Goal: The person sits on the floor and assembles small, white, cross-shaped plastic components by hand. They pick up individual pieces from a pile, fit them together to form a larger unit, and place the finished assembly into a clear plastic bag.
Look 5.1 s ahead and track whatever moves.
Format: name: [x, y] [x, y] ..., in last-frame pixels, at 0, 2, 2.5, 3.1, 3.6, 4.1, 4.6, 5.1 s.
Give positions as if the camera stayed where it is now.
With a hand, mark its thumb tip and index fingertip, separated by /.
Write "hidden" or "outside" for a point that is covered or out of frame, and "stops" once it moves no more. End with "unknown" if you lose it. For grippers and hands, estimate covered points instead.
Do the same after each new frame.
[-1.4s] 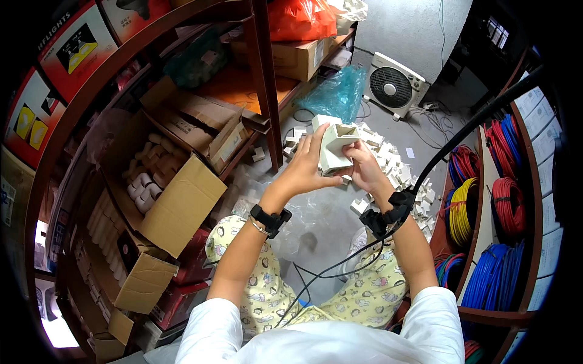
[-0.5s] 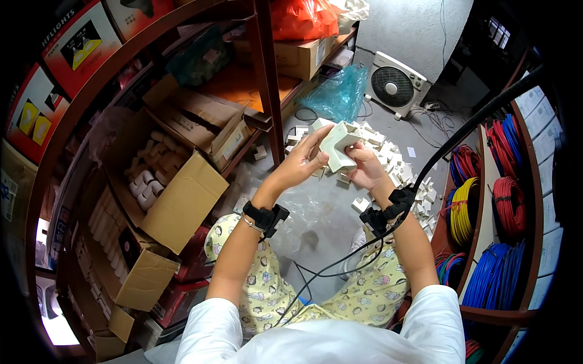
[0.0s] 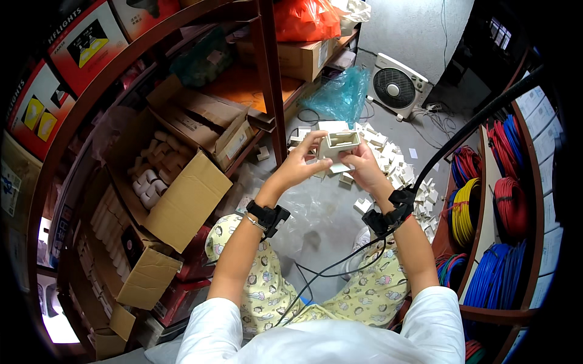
white cross-shaped plastic assembly: [337, 146] [325, 148] [319, 144] [313, 140] [311, 139] [316, 142] stops
left hand: [329, 162]/[328, 135] [332, 152]/[328, 140] [322, 143]/[322, 138] [314, 137]/[317, 135] [309, 135]/[313, 132] [320, 141]/[319, 136] [303, 132]/[318, 134] [305, 136]/[317, 138]
right hand: [341, 156]/[338, 134] [330, 167]/[344, 118] [333, 161]/[334, 137] [335, 155]/[336, 133] [333, 155]/[336, 133] [333, 156]/[336, 132] [337, 152]/[333, 133] [327, 162]/[329, 141]

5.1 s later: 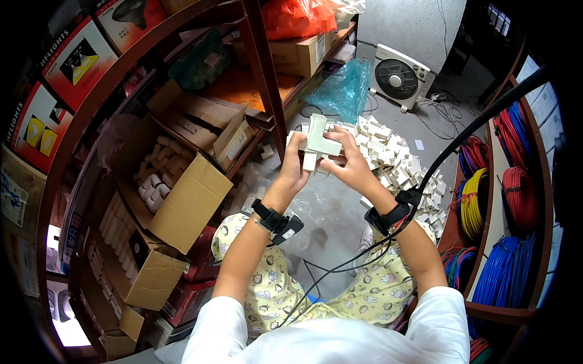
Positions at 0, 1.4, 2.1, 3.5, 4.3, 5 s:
white cross-shaped plastic assembly: [316, 141] [327, 139] [326, 134] [321, 130] [321, 131] [323, 137]
left hand: [302, 132]/[315, 134] [335, 153]/[310, 122] [327, 142]/[308, 122] [318, 138]/[302, 118] [319, 140]/[305, 119] [324, 143]/[309, 122]
right hand: [326, 158]/[327, 136] [334, 155]/[347, 133] [343, 141]/[347, 130] [348, 138]/[348, 126] [345, 139]/[344, 130] [343, 138]/[342, 132]

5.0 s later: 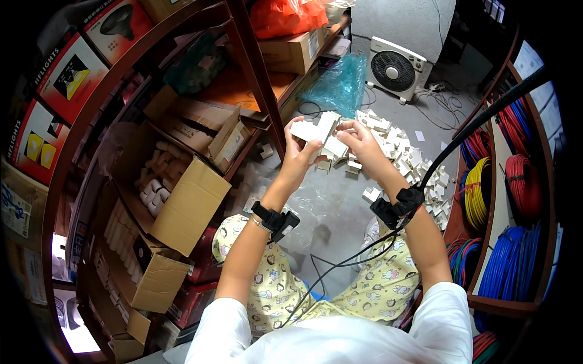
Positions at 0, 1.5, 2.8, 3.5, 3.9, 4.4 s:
left hand: [318, 139]/[304, 119] [309, 133]/[296, 119] [307, 139]/[301, 117] [334, 156]/[310, 121] [324, 145]/[307, 125] [314, 138]/[305, 130]
right hand: [338, 133]/[337, 128] [345, 134]/[337, 126] [339, 149]/[341, 128] [330, 149]/[335, 126] [339, 150]/[329, 124] [331, 142]/[339, 114]

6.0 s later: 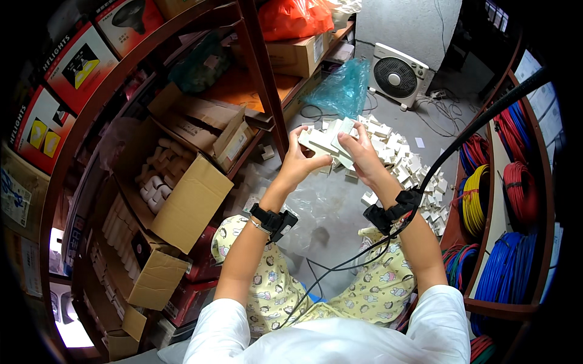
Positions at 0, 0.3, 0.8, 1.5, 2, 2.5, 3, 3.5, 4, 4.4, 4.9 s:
white cross-shaped plastic assembly: [326, 142] [324, 141] [319, 135] [317, 138] [303, 129] [300, 129] [301, 130] [303, 131] [295, 132] stops
white plastic corner fitting: hidden hidden [341, 139] [354, 135] [373, 128] [338, 154] [336, 155] [336, 151] [331, 151] [329, 151] [333, 154]
left hand: [331, 159]/[309, 127] [330, 158]/[308, 127] [328, 159]/[305, 120] [326, 157]/[307, 123] [310, 140]/[285, 117] [314, 143]/[283, 114] [313, 140]/[282, 114] [301, 133]/[279, 116] [286, 129]/[274, 116] stops
right hand: [341, 133]/[344, 123] [341, 132]/[346, 119] [338, 129]/[347, 110] [353, 129]/[351, 111] [377, 120]/[363, 105] [340, 152]/[322, 124] [335, 146]/[321, 124] [337, 134]/[325, 134] [336, 132]/[324, 136] [339, 129]/[326, 133] [341, 130]/[319, 133]

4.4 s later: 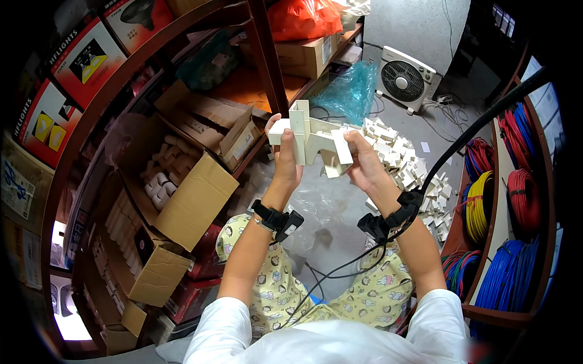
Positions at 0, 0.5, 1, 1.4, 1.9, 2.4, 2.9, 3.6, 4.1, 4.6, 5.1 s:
white cross-shaped plastic assembly: [299, 133] [302, 133] [306, 134] [311, 137] [311, 137] [306, 140] [307, 137] [326, 143] [332, 150] [341, 147] [337, 150]
white plastic corner fitting: [336, 153] [340, 156] [349, 155] [348, 154] [346, 158] [340, 161] [347, 157] [349, 149] hidden hidden hidden
left hand: [288, 129]/[280, 115] [290, 130]/[284, 113] [301, 135]/[287, 111] [312, 134]/[296, 114] [316, 135]/[296, 116] [310, 133]/[294, 121] [315, 135]/[294, 121] [329, 142]/[315, 126] [324, 141]/[320, 132] [333, 157]/[321, 122] [341, 170]/[324, 121]
right hand: [347, 132]/[334, 135] [349, 133]/[327, 135] [355, 130]/[333, 135] [354, 129]/[331, 135] [351, 131]/[332, 137] [345, 136]/[328, 141] [348, 137]/[332, 134] [344, 146]/[359, 109] [333, 159]/[338, 126] [343, 141]/[345, 128] [345, 135]/[343, 131]

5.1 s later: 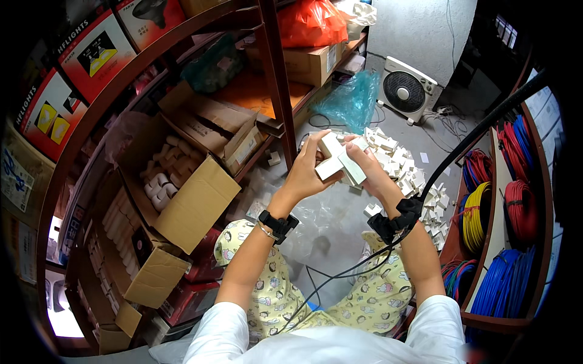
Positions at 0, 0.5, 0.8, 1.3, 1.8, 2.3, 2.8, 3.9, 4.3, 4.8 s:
white cross-shaped plastic assembly: [341, 158] [342, 157] [340, 154] [339, 144] [331, 147] [318, 141] [317, 141] [304, 139] [291, 136] [293, 134]
left hand: [343, 178]/[328, 130] [347, 175]/[332, 130] [346, 171]/[329, 128] [335, 152]/[310, 130] [322, 144]/[323, 142] [311, 138]/[309, 138] [308, 135]/[308, 137] [294, 134]/[302, 134] [283, 131]/[302, 133] [287, 134]/[282, 121]
right hand: [349, 144]/[346, 140] [346, 157]/[348, 136] [346, 155]/[348, 138] [348, 144]/[343, 139] [336, 147]/[347, 140] [335, 141]/[340, 137] [338, 138]/[336, 134] [366, 130]/[323, 133] [380, 125]/[329, 133] [379, 133]/[332, 133]

